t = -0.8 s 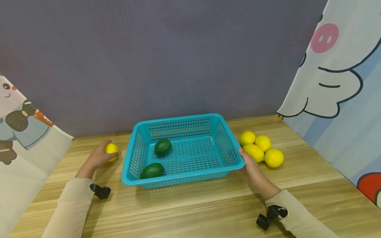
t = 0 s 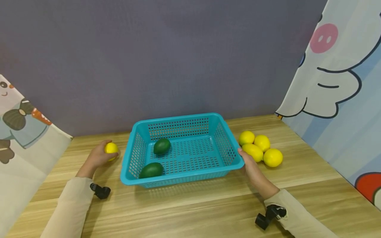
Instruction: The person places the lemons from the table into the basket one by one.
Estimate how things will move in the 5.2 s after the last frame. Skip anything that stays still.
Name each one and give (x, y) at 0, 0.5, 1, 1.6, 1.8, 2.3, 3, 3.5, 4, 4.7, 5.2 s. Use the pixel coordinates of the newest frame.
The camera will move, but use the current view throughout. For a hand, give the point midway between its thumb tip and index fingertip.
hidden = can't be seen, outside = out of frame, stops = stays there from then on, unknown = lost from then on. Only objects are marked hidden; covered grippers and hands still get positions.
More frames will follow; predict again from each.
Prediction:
yellow lemon: (111, 151) (110, 146) (111, 139) (114, 130) (116, 128) (126, 123) (143, 119) (158, 118) (167, 120) (174, 122) (178, 126)
left hand: (114, 148) (113, 143) (114, 136) (118, 128) (122, 126) (131, 120) (149, 115) (164, 114) (173, 117) (180, 120) (183, 124)

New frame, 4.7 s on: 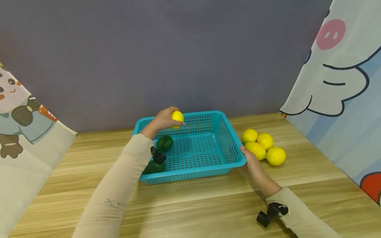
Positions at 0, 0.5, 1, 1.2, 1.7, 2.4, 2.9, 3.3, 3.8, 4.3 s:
yellow lemon: (177, 120) (180, 124) (183, 128) (185, 128) (186, 133) (187, 137) (187, 138) (186, 139) (186, 140) (190, 143)
left hand: (182, 117) (186, 122) (189, 127) (190, 127) (192, 132) (194, 136) (193, 138) (193, 138) (193, 137) (193, 131)

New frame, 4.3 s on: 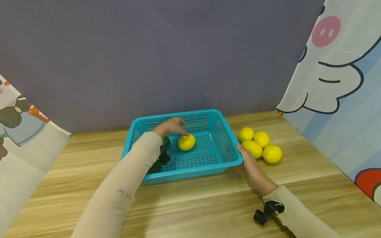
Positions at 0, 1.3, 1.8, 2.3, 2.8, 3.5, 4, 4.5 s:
left hand: (190, 130) (186, 115) (167, 114) (151, 120) (136, 122) (125, 128) (130, 134) (137, 141)
right hand: (236, 146) (236, 145) (236, 146) (236, 146) (237, 146) (246, 139) (253, 136) (259, 136)

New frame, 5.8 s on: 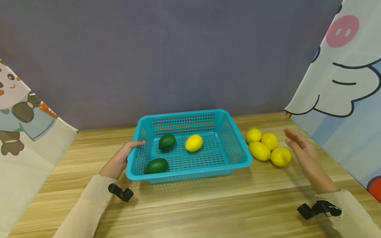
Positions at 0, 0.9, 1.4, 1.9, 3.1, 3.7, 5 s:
yellow lemon: (281, 157) (281, 157) (281, 156) (282, 156) (284, 149) (280, 142) (255, 128)
right hand: (290, 134) (281, 152) (281, 155) (282, 154) (286, 147) (282, 140) (257, 125)

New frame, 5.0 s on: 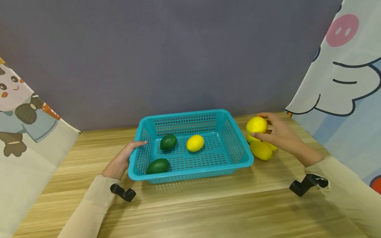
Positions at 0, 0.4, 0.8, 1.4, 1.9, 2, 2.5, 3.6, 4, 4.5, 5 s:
yellow lemon: (257, 127) (246, 125) (234, 131) (224, 140) (216, 147) (215, 149) (214, 153) (215, 157) stops
right hand: (258, 125) (247, 125) (235, 131) (223, 140) (214, 146) (213, 148) (212, 153) (214, 158) (214, 158) (213, 156) (214, 148)

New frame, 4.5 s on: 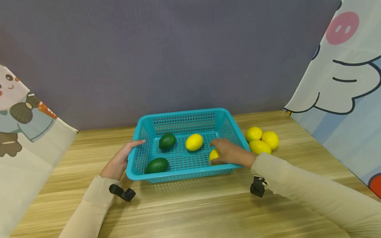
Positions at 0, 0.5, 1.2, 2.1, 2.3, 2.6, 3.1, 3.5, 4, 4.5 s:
right hand: (212, 155) (213, 147) (227, 135) (258, 130) (260, 133) (262, 137) (261, 143) (261, 145) (261, 147) (260, 148)

